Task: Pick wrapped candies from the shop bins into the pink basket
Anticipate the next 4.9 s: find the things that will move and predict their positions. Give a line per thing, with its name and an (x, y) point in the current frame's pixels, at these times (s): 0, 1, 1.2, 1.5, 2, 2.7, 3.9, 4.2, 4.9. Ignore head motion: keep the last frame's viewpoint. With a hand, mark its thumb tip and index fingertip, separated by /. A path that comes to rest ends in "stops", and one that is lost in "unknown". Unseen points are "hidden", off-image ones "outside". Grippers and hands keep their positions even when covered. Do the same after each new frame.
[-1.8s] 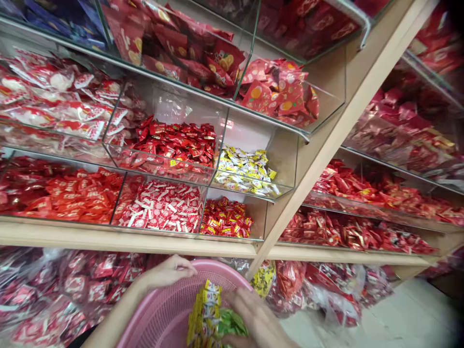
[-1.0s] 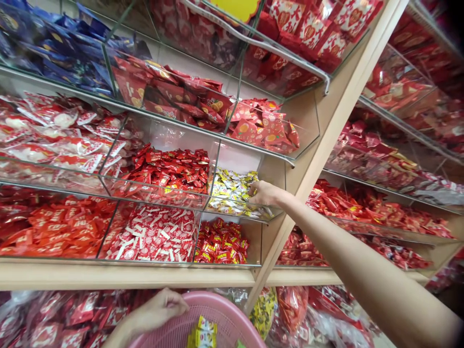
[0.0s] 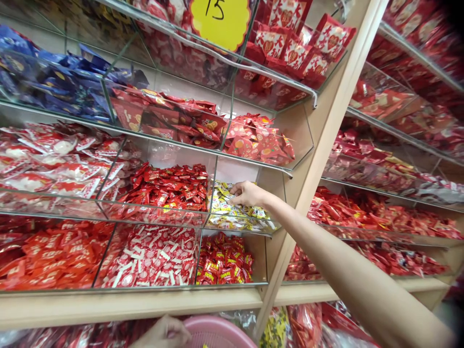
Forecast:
handful of yellow-white wrapped candies: hidden hidden hidden hidden hidden hidden (260, 201) (256, 210) (253, 208)
right hand: (229, 203)/(231, 198) (239, 202)/(238, 197) (241, 206)/(240, 200) (242, 207)/(245, 201) (246, 204)/(254, 202) (249, 210)/(250, 208) (249, 209)/(264, 212) (252, 223)/(260, 219) (251, 216)/(254, 215)

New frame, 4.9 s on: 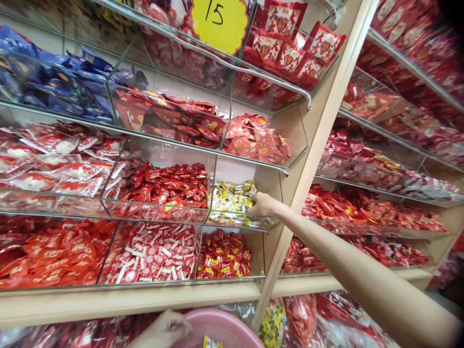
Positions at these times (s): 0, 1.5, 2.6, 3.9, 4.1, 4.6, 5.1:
pink plastic basket: (215, 332) (212, 340) outside outside outside outside outside
handful of yellow-white wrapped candies: (252, 205) (250, 204) outside outside outside outside outside
left hand: (195, 328)/(194, 338) (196, 328)/(195, 339) (200, 332)/(203, 334) stops
right hand: (249, 212)/(252, 212) (243, 212)/(246, 210) outside outside outside outside outside

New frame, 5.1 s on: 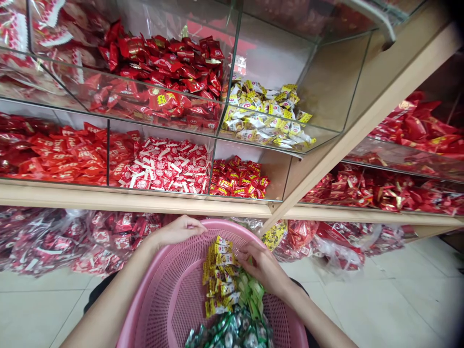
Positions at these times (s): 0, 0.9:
right hand: (240, 259)/(237, 253) (236, 236)/(234, 240)

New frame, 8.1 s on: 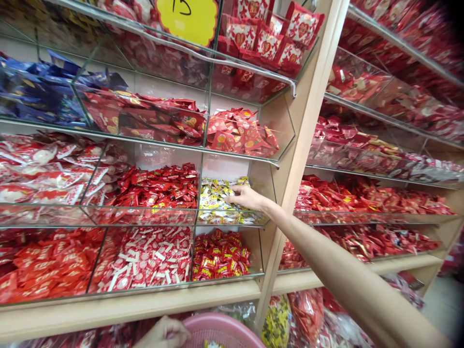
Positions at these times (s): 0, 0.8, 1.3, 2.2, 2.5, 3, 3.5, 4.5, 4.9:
pink plastic basket: hidden (216, 338) outside outside outside outside outside outside outside
handful of yellow-white wrapped candies: (231, 196) (232, 196) (237, 181) outside outside outside (215, 344) stops
right hand: (224, 200)/(234, 200) (225, 200)/(236, 200) (232, 185)/(235, 187) outside outside outside outside/(211, 336) (241, 247)/(235, 246) (229, 203)/(238, 209)

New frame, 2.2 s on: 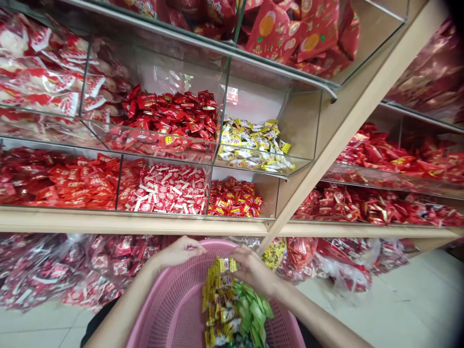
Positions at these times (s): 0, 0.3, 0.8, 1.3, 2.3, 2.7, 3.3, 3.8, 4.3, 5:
pink plastic basket: (210, 304) (209, 303) (210, 305) (209, 304) (211, 276) (213, 268) (215, 264) (215, 262) (216, 258) (215, 256)
handful of yellow-white wrapped candies: (228, 265) (224, 266) (224, 263) (221, 258) stops
handful of yellow-white wrapped candies: hidden hidden hidden hidden hidden hidden hidden (252, 143) (262, 122) (251, 133)
right hand: (228, 273)/(221, 261) (223, 272)/(218, 262) (223, 270)/(218, 260) (224, 262)/(218, 253) (266, 185)/(258, 185) (251, 142)/(260, 150) (259, 143)/(259, 144) (256, 154)/(247, 148) (256, 130)/(260, 131) (241, 142)/(245, 141)

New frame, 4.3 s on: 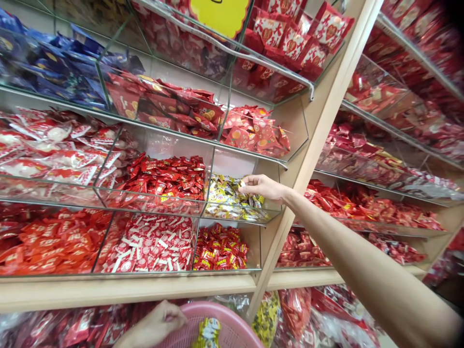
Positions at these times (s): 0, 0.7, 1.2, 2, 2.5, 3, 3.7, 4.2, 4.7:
pink plastic basket: (203, 330) (203, 327) (203, 328) (200, 343) outside outside stops
handful of yellow-white wrapped candies: (242, 186) (235, 192) (237, 192) (242, 194) (263, 288) outside outside outside outside
right hand: (238, 192)/(241, 191) (227, 200)/(231, 197) (232, 204)/(235, 200) (236, 202)/(247, 200) (263, 305)/(257, 295) outside outside outside outside

